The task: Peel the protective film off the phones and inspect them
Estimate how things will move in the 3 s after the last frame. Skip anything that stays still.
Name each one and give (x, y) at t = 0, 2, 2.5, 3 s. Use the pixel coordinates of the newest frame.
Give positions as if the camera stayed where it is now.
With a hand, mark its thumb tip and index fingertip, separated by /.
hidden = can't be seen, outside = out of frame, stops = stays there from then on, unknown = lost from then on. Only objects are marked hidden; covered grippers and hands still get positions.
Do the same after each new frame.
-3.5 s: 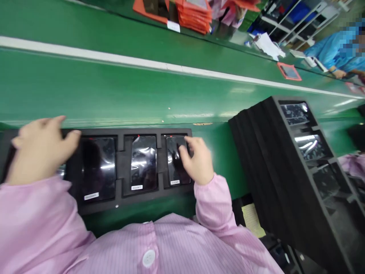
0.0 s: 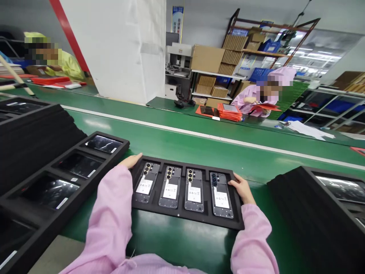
black foam tray with four slots: (183, 190) (175, 167) (176, 169) (185, 178)
phone with blue camera rings: (221, 195) (187, 162) (188, 164) (214, 183)
phone with gold camera rings: (194, 190) (183, 169) (185, 170) (195, 180)
phone with gold camera rings: (171, 186) (175, 176) stops
phone with gold camera rings: (147, 182) (156, 185) (156, 186) (156, 193)
left hand: (143, 154)/(141, 158) (141, 160)/(138, 165) (139, 162)/(139, 165) (139, 164)/(139, 163)

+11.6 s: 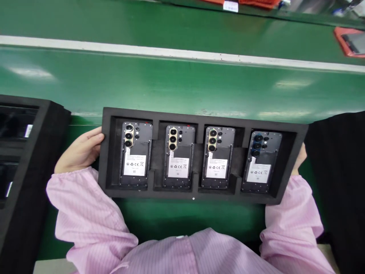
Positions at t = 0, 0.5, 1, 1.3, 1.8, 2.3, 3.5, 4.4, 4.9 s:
black foam tray with four slots: (198, 158) (198, 158) (198, 155) (195, 156) (196, 155) (196, 155) (198, 156) (191, 168) (191, 168)
phone with blue camera rings: (262, 162) (260, 161) (257, 159) (247, 161) (248, 159) (248, 161) (247, 159) hidden hidden
phone with gold camera rings: (218, 158) (218, 157) (218, 156) (214, 157) (214, 157) (214, 156) (212, 155) (225, 144) (225, 144)
left hand: (109, 136)/(116, 128) (109, 135)/(117, 127) (108, 137)/(116, 126) (114, 139)/(120, 126) (115, 140)/(122, 124) (114, 137)/(119, 123) (110, 136)/(120, 123) outside/(234, 244) outside/(248, 256)

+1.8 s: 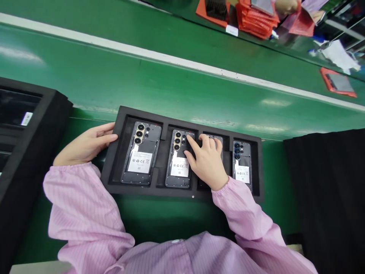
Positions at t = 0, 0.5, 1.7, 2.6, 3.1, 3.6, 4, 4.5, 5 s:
black foam tray with four slots: (194, 159) (194, 159) (196, 160) (195, 169) stops
phone with blue camera rings: (242, 165) (242, 167) (242, 166) hidden hidden (300, 203) stops
phone with gold camera rings: (211, 161) (211, 161) (210, 160) (227, 152) stops
phone with gold camera rings: (180, 158) (181, 159) (185, 161) outside outside hidden hidden hidden hidden
left hand: (123, 138)/(127, 122) (123, 135)/(125, 121) (119, 134)/(126, 121) (264, 255)/(241, 233) (274, 255)/(252, 241) outside/(306, 242) unknown
right hand: (187, 151)/(187, 138) (189, 150)/(189, 136) (192, 151)/(200, 135) unknown

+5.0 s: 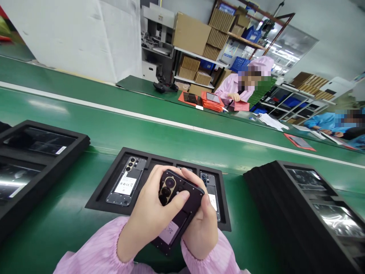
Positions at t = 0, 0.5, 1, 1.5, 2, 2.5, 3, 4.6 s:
phone with gold camera rings: (175, 211) (176, 220) (176, 225) (178, 229) (177, 229) (177, 229) (174, 216) (154, 184)
left hand: (182, 188)/(178, 175) (187, 196)/(188, 176) (189, 199)/(194, 181) (192, 198)/(198, 183) (193, 201)/(203, 185) (197, 199)/(204, 184) (189, 177)/(191, 173) (124, 152)/(118, 147)
right hand: (206, 190)/(186, 173) (210, 196)/(193, 179) (208, 199)/(195, 182) (210, 202)/(206, 181) (208, 208)/(207, 185) (210, 210)/(208, 184) (198, 179)/(198, 164) (165, 173)/(164, 170)

